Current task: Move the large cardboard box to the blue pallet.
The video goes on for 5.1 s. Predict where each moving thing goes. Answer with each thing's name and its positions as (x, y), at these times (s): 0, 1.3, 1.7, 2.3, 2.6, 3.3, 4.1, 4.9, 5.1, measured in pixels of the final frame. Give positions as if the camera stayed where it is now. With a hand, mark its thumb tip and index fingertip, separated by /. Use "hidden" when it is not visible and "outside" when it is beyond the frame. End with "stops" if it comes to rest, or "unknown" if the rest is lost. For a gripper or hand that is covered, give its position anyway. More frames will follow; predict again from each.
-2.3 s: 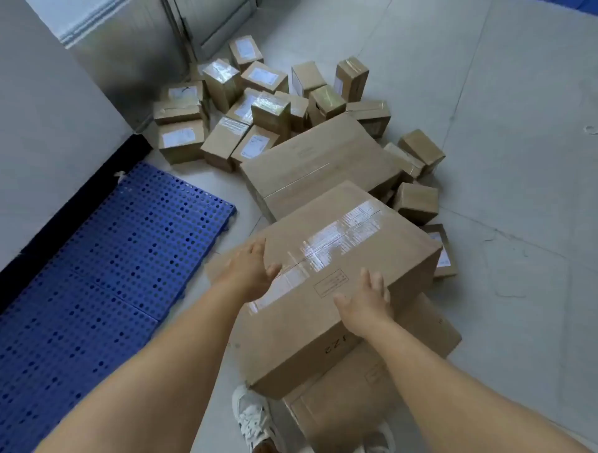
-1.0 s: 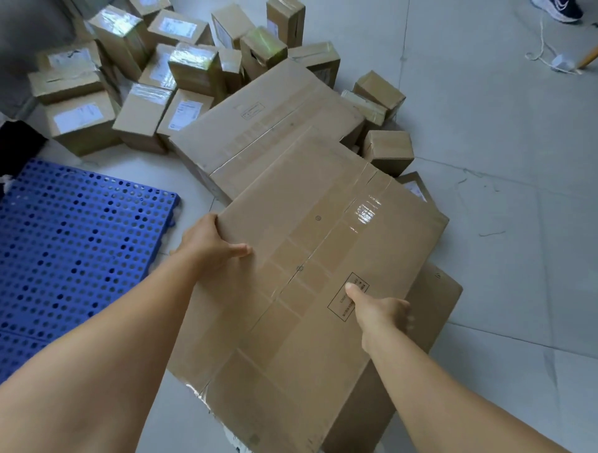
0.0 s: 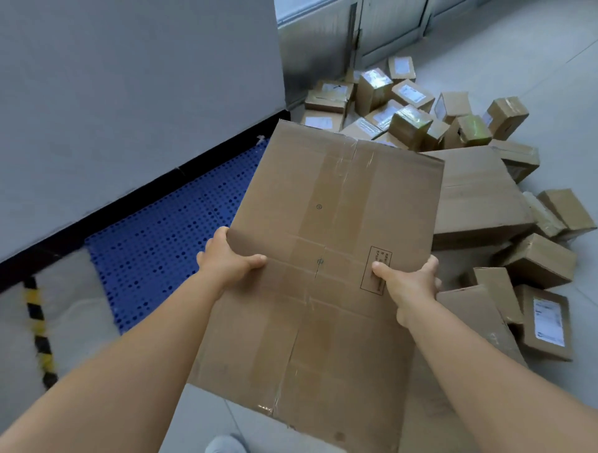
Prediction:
large cardboard box: (322, 280) (117, 253) (127, 255) (153, 259) (158, 262) (166, 265) (139, 267) stops
left hand: (265, 252)/(230, 227) outside (32, 265)/(5, 282) (77, 273)/(57, 285) (83, 276)/(62, 281) (87, 277)/(60, 282) (63, 217)/(35, 211) (186, 214)/(176, 186) (248, 240)/(241, 207)
right hand: (373, 261)/(425, 254) (98, 209)/(135, 176) (107, 215)/(135, 185) (137, 229)/(153, 205) (142, 231)/(158, 209) (145, 230)/(160, 205) (100, 199)/(118, 168) (215, 219)/(257, 194) (280, 248)/(326, 232)

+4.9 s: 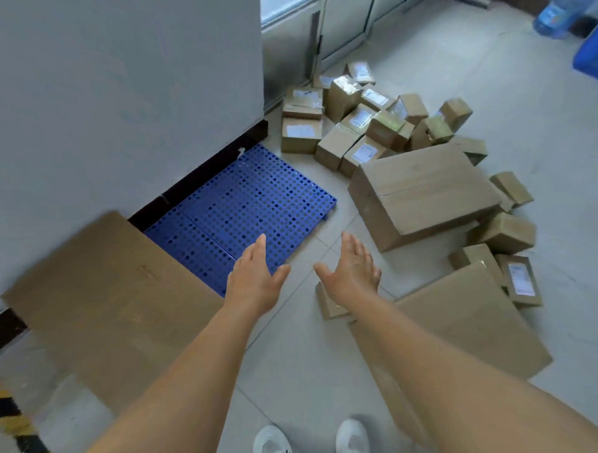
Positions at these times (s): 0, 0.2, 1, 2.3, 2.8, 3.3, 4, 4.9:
large cardboard box: (453, 341) (453, 341) (453, 341) (486, 342) (522, 322) (466, 269) (326, 208) (250, 192)
left hand: (286, 260)/(258, 231) (351, 274)/(327, 241) (476, 316)/(460, 286) (457, 314)/(437, 284) (484, 292)/(447, 264) (416, 249)/(350, 227) (270, 216)/(190, 225) (211, 208)/(168, 229)
right hand: (317, 260)/(349, 227) (385, 277)/(419, 253) (524, 369)/(557, 374) (521, 359)/(559, 384) (577, 318)/outside (527, 232)/(572, 217) (371, 152)/(398, 121) (267, 156)/(274, 131)

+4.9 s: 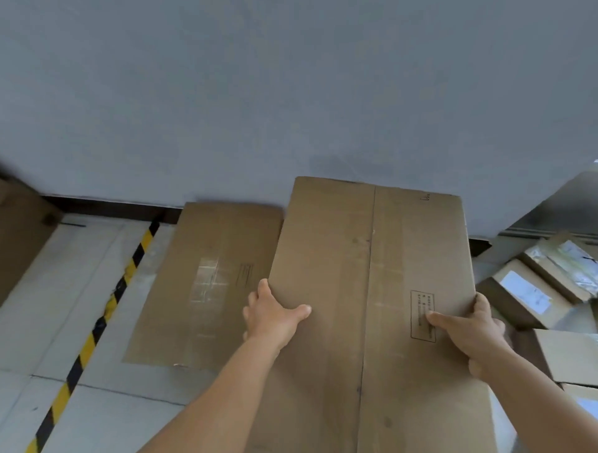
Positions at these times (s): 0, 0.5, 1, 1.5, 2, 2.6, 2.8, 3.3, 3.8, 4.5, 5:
large cardboard box: (369, 318) (353, 312) (344, 312) (334, 312) (328, 299) (318, 290) (309, 283) stops
left hand: (306, 301)/(262, 277) (300, 285)/(267, 267) (294, 286)/(269, 274) (321, 322)/(312, 284) (316, 385)/(336, 331) (338, 361)/(338, 316) (363, 357)/(355, 314) outside/(495, 432) outside outside outside
right hand: (425, 311)/(470, 289) (387, 287)/(416, 276) (372, 278)/(397, 270) (356, 302)/(387, 295) (356, 358)/(399, 348) (370, 358)/(404, 345) (397, 377)/(429, 347) outside outside outside outside

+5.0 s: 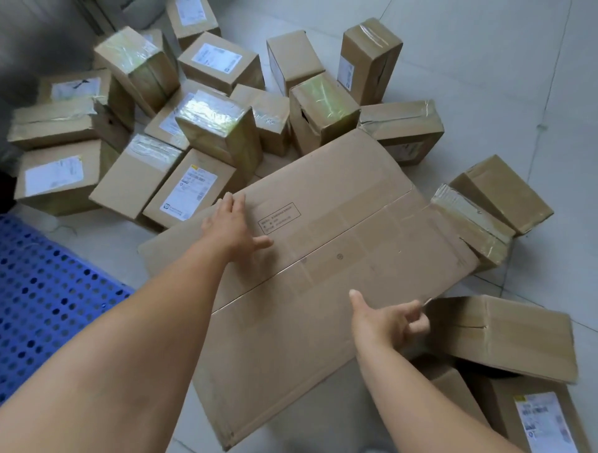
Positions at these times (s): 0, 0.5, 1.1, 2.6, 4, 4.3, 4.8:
large cardboard box: (304, 280) (315, 285) (312, 281) (73, 292) (83, 297) (88, 294) (57, 298)
left hand: (273, 236)/(239, 187) (273, 248)/(244, 209) (222, 233)/(164, 195) outside outside outside (17, 382)/outside
right hand: (353, 293)/(411, 303) (367, 293)/(399, 322) (402, 271)/(455, 300) outside outside outside (15, 281)/(41, 226)

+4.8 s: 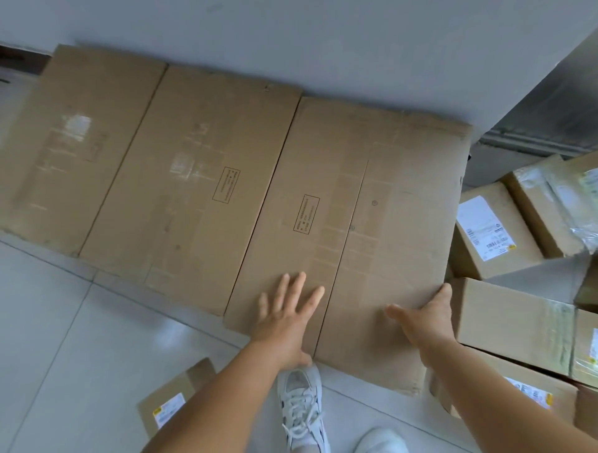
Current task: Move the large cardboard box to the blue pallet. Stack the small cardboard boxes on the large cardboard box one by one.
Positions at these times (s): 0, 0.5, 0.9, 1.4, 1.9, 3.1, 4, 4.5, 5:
large cardboard box: (348, 238) (347, 232) (345, 229) (331, 218) stops
small taped cardboard box: (514, 325) (514, 325) (514, 325) (514, 325) (514, 325) (510, 373) outside outside outside
small cardboard box with white label: (523, 392) (523, 392) (523, 392) (523, 392) (523, 392) (538, 452) outside outside hidden
left hand: (308, 356)/(320, 283) (283, 341)/(317, 288) (309, 339)/(320, 283) (454, 370)/(445, 287) outside (514, 385)/(496, 331) outside/(526, 417) outside unknown
right hand: (384, 305)/(436, 284) (383, 329)/(440, 311) (382, 329)/(439, 314) (531, 404)/outside outside outside outside outside unknown

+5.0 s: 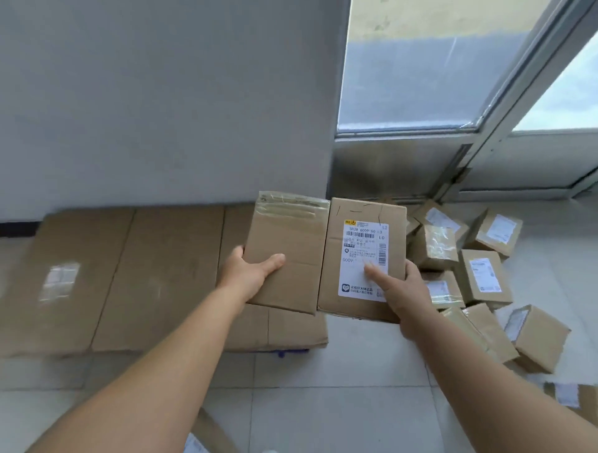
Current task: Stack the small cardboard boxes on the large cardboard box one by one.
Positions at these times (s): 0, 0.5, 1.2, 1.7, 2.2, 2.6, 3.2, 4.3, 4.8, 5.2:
small taped cardboard box: (286, 252) (111, 290) outside outside outside outside (31, 221) (17, 221) stops
small cardboard box with white label: (363, 260) (193, 270) outside outside outside (42, 232) (66, 217) stops
left hand: (288, 253)/(249, 247) (80, 295)/(39, 303) outside outside outside outside (10, 233)/(6, 227) outside outside outside
right hand: (365, 263)/(387, 254) (199, 276)/(219, 263) outside outside outside/(15, 253) (48, 245)/(69, 242) (74, 230)/(89, 226) (4, 227)/(42, 212) outside/(15, 245) outside

